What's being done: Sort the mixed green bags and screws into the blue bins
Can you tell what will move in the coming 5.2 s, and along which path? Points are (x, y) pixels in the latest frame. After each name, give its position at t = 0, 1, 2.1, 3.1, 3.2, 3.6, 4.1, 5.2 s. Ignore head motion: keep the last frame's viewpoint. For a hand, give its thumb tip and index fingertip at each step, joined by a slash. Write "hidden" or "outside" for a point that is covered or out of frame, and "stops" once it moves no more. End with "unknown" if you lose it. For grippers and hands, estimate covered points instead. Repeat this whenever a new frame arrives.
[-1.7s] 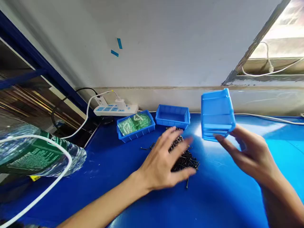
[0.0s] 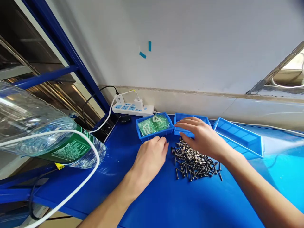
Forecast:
blue plastic bin: (155, 127) (180, 124) (200, 135) (168, 128) (162, 125) (147, 113) (152, 127) (152, 127)
left hand: (163, 143)/(165, 147) (171, 149)/(177, 143) (210, 157)/(188, 119) (175, 128)/(164, 113) (171, 120)/(159, 107) (145, 113)/(123, 86) (166, 167)/(158, 149) (186, 134)/(179, 129)
right hand: (181, 131)/(172, 127) (193, 130)/(188, 134) (217, 159)/(208, 136) (209, 148)/(204, 145) (198, 145)/(192, 140) (162, 124)/(160, 124) (175, 127)/(170, 122) (224, 137)/(216, 134)

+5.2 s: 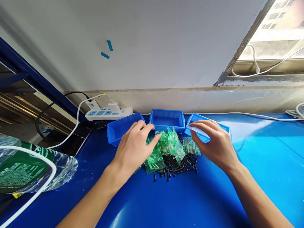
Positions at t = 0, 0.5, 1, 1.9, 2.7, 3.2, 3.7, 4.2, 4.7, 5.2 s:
small green bag: (191, 146) (191, 146) (191, 146) (185, 144) (144, 134) (126, 131) (126, 131) (126, 131) hidden hidden
small green bag: hidden hidden hidden hidden (191, 149) (191, 149) (191, 144) (179, 142) (137, 123) (133, 126)
left hand: (158, 132)/(154, 127) (165, 133)/(158, 123) (160, 132)/(150, 120) (171, 146)/(173, 132) (136, 124)/(139, 121) (158, 137)/(161, 136) (161, 139)/(164, 139) (172, 149)/(173, 139) (136, 125)/(142, 122) (143, 130)/(145, 128)
right hand: (193, 130)/(186, 127) (192, 133)/(186, 128) (191, 140)/(187, 137) (187, 141)/(191, 141) (178, 137)/(177, 138) (178, 157)/(176, 135) (196, 147)/(182, 138) (182, 145)/(183, 126) (197, 131)/(195, 127) (195, 134)/(191, 130)

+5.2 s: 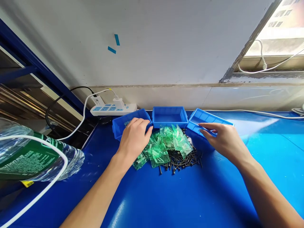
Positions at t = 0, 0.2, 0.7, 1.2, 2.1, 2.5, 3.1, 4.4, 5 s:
small green bag: (140, 120) (138, 121) (133, 124) (133, 124) hidden hidden hidden hidden hidden
left hand: (148, 125)/(150, 123) (147, 124)/(150, 122) (162, 130)/(164, 132) (179, 144)/(181, 138) (150, 125)/(148, 125) (151, 123)/(152, 122) (160, 127)/(162, 124) (149, 124)/(146, 123) (154, 126)/(151, 125)
right hand: (200, 130)/(196, 126) (201, 129)/(196, 126) (179, 150)/(184, 138) (188, 141)/(189, 139) (185, 142)/(174, 130) (187, 135)/(178, 128) (182, 135)/(180, 133) (181, 146)/(171, 128) (182, 144)/(171, 130)

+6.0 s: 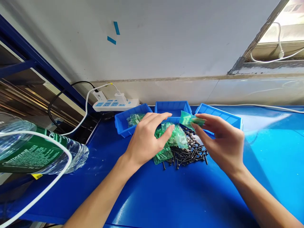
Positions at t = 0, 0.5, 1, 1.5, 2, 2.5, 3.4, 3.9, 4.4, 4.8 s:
small green bag: (190, 120) (173, 119) (142, 117) hidden hidden hidden hidden hidden hidden hidden
small green bag: hidden hidden (178, 136) (180, 137) (187, 138) (169, 119) hidden hidden hidden hidden
left hand: (171, 125)/(172, 116) (168, 122)/(172, 116) (148, 119)/(143, 125) (153, 120)/(153, 119) (170, 123)/(170, 121) (164, 119)/(167, 119) (150, 122)/(148, 122) (158, 122)/(160, 119) stops
right hand: (193, 124)/(193, 117) (186, 131)/(189, 120) (181, 135)/(178, 128) (176, 143)/(176, 129) (186, 137)/(191, 134) (185, 134)/(188, 130) (178, 138)/(176, 128) (177, 141)/(172, 132) (181, 143)/(171, 133) (183, 140)/(172, 133)

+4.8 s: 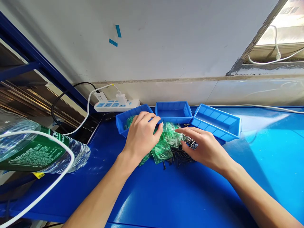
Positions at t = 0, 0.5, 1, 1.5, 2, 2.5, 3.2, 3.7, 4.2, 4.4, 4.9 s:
small green bag: (173, 134) (174, 135) (178, 134) (181, 126) (144, 117) hidden hidden hidden hidden hidden hidden
small green bag: hidden hidden hidden hidden (172, 133) (173, 133) (175, 133) (179, 129) (145, 117) (144, 116) hidden
left hand: (159, 122)/(161, 121) (163, 124)/(165, 122) (169, 124)/(172, 121) (175, 128)/(177, 126) (148, 120)/(146, 125) (160, 121)/(161, 123) (167, 133)/(170, 127) (178, 130)/(181, 125) (147, 119)/(148, 121) (153, 120)/(151, 120) (165, 127)/(167, 127)
right hand: (183, 140)/(173, 133) (174, 145)/(170, 133) (182, 137)/(178, 130) (186, 132)/(187, 122) (177, 141)/(174, 129) (180, 136)/(175, 131) (181, 135)/(179, 131) (181, 133)/(182, 133) (175, 141)/(167, 131) (175, 139)/(168, 133) (181, 134)/(173, 136)

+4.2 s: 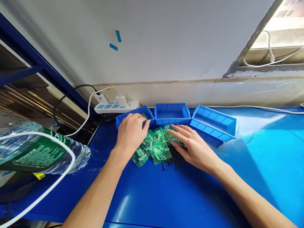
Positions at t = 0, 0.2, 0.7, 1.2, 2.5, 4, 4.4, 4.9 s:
small green bag: (168, 134) (168, 134) (172, 135) (170, 135) (143, 117) hidden hidden hidden
small green bag: hidden hidden hidden hidden (174, 137) (183, 136) (196, 134) (157, 114)
left hand: (146, 120)/(147, 122) (152, 121)/(150, 121) (164, 128)/(166, 128) (163, 133)/(164, 128) (144, 118)/(144, 121) (176, 143)/(178, 136) (183, 134)/(187, 127) (153, 115)/(157, 115)
right hand: (174, 142)/(166, 132) (174, 139)/(166, 134) (179, 135)/(171, 136) (177, 135)/(171, 135) (181, 134)/(177, 129) (184, 124)/(185, 123) (204, 124)/(206, 115) (181, 131)/(181, 122)

